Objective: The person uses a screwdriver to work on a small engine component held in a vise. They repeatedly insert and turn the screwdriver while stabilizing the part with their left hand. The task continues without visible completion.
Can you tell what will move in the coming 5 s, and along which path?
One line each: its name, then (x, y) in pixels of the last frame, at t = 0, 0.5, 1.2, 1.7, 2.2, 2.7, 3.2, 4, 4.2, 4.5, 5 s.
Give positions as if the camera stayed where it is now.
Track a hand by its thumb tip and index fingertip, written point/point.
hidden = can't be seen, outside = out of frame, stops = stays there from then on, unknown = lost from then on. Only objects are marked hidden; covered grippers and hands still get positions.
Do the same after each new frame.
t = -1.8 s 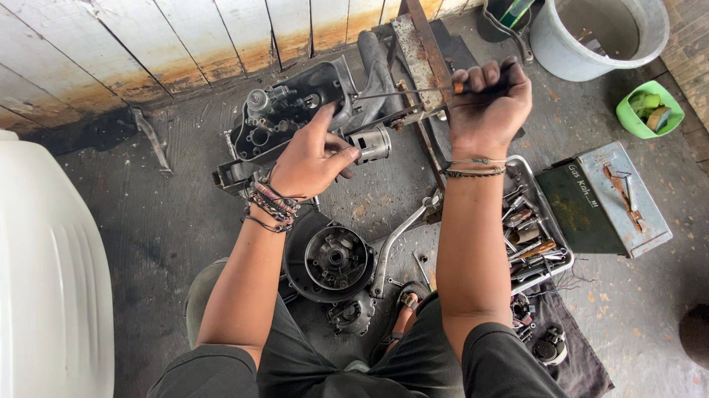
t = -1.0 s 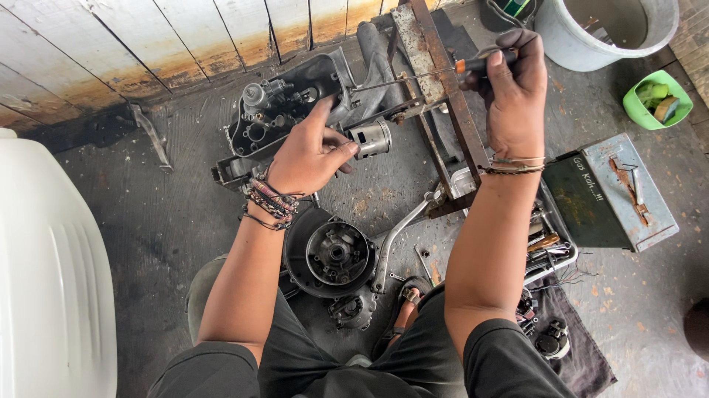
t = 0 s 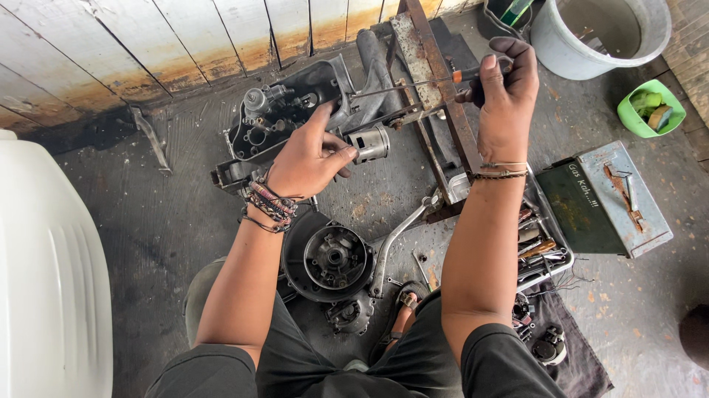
right hand: (488, 55)/(489, 51) (490, 55)/(482, 68) (497, 58)/(485, 66) (496, 53)/(498, 50) (489, 57)/(495, 56) (483, 59)/(484, 59) (488, 53)/(484, 57) (489, 53)/(490, 50) (487, 72)/(500, 44) (491, 55)/(484, 59) (493, 59)/(485, 62)

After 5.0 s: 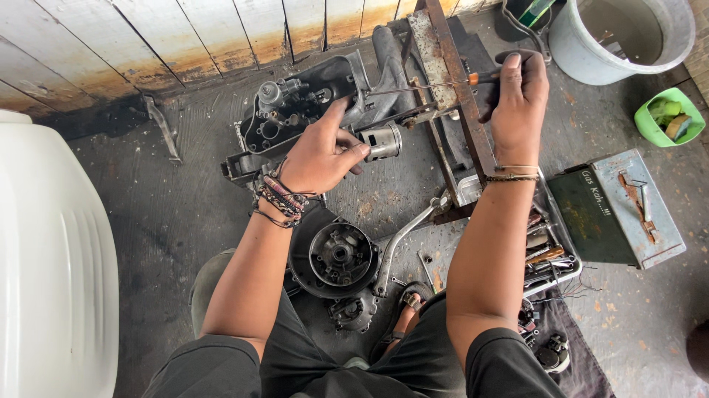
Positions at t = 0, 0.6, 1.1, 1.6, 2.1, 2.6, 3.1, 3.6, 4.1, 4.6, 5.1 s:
right hand: (514, 58)/(505, 61) (504, 59)/(500, 66) (503, 65)/(511, 59) (499, 82)/(500, 66) (494, 67)/(489, 76) (498, 44)/(501, 81) (523, 56)/(511, 77) (517, 51)/(512, 68) (513, 44)/(506, 71) (521, 47)/(515, 55) (514, 55)/(506, 63)

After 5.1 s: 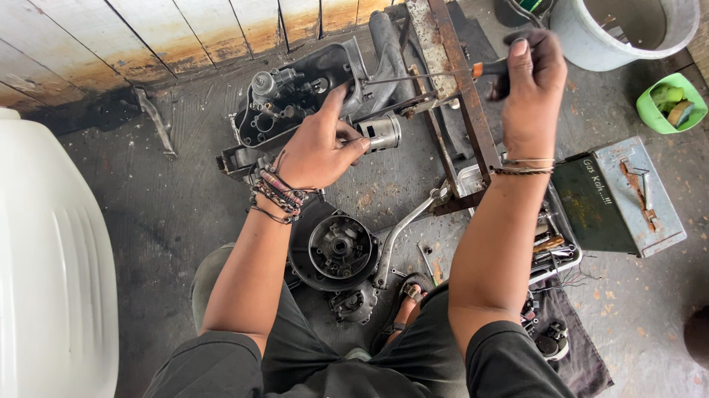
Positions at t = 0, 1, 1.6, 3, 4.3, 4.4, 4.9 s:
right hand: (521, 39)/(512, 47) (529, 33)/(510, 62) (507, 44)/(519, 37) (508, 44)/(510, 60) (505, 52)/(504, 75) (508, 46)/(500, 78) (499, 59)/(504, 71)

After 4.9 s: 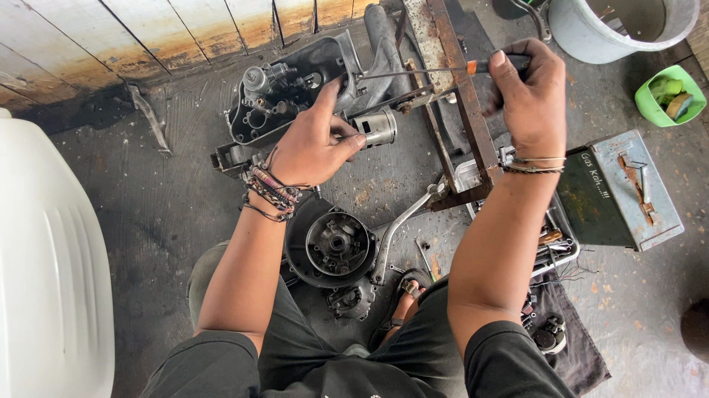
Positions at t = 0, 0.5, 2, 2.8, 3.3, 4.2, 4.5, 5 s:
right hand: (492, 53)/(497, 65) (493, 53)/(498, 58) (494, 45)/(503, 52) (495, 37)/(502, 43) (491, 44)/(498, 46) (499, 50)/(502, 50) stops

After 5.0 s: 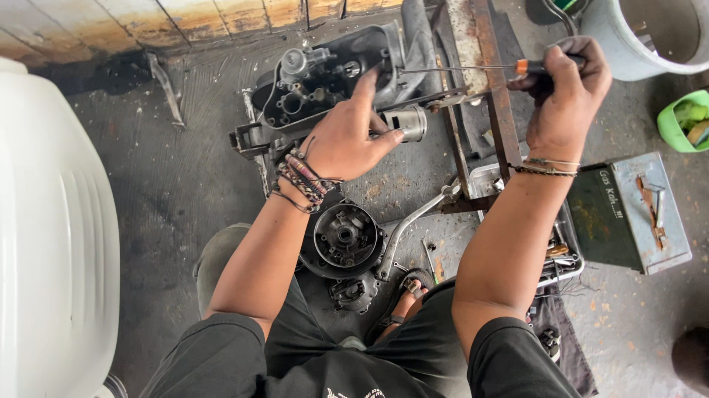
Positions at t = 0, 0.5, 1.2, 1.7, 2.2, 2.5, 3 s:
right hand: (550, 52)/(554, 59) (550, 56)/(545, 71) (571, 44)/(559, 53) (566, 45)/(557, 62) (581, 37)/(561, 72) (569, 49)/(556, 65) (564, 54)/(585, 50)

